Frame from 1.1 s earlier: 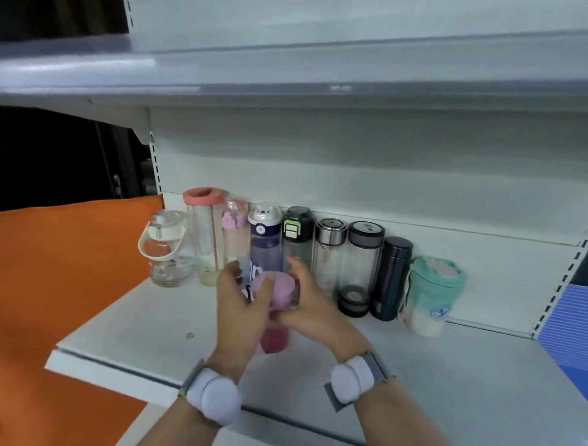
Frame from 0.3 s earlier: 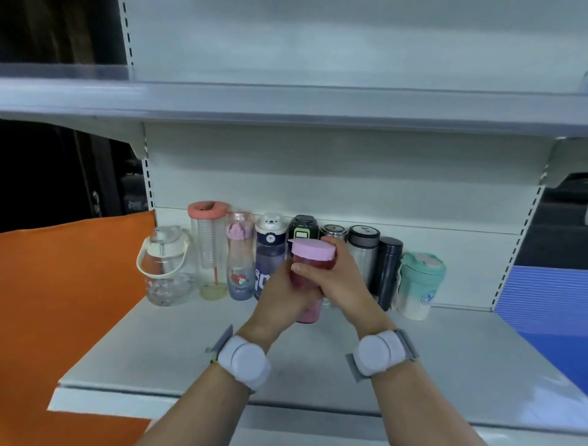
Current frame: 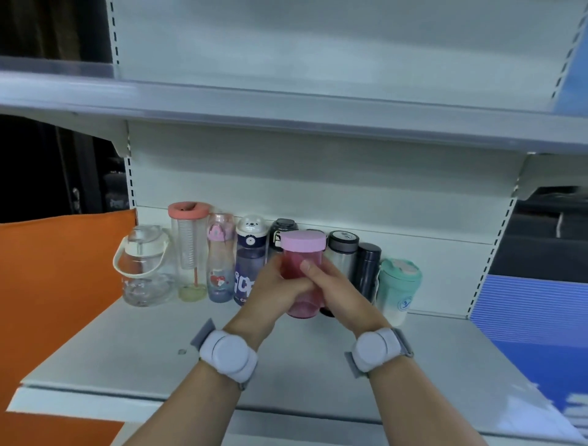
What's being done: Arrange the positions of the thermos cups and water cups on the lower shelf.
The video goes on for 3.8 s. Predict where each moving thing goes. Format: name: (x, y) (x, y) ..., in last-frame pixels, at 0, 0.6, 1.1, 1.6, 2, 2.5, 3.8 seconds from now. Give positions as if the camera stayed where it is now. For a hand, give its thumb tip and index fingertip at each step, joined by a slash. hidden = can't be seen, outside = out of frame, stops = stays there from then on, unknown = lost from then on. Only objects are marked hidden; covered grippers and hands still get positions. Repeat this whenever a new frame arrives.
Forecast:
pink translucent cup with light pink lid: (302, 273) (372, 296) (437, 318) (444, 309) (437, 306) (431, 301) (440, 295)
left hand: (316, 286)/(308, 264) (387, 312)/(370, 283) (456, 331)/(433, 304) (450, 332)/(435, 317) (411, 321)/(389, 310) (404, 316)/(381, 305) (396, 317)/(388, 315)
right hand: (296, 265)/(296, 256) (369, 296)/(366, 301) (429, 327)/(432, 316) (438, 322)/(442, 311) (431, 314)/(440, 302) (419, 318)/(429, 304) (422, 296)/(445, 298)

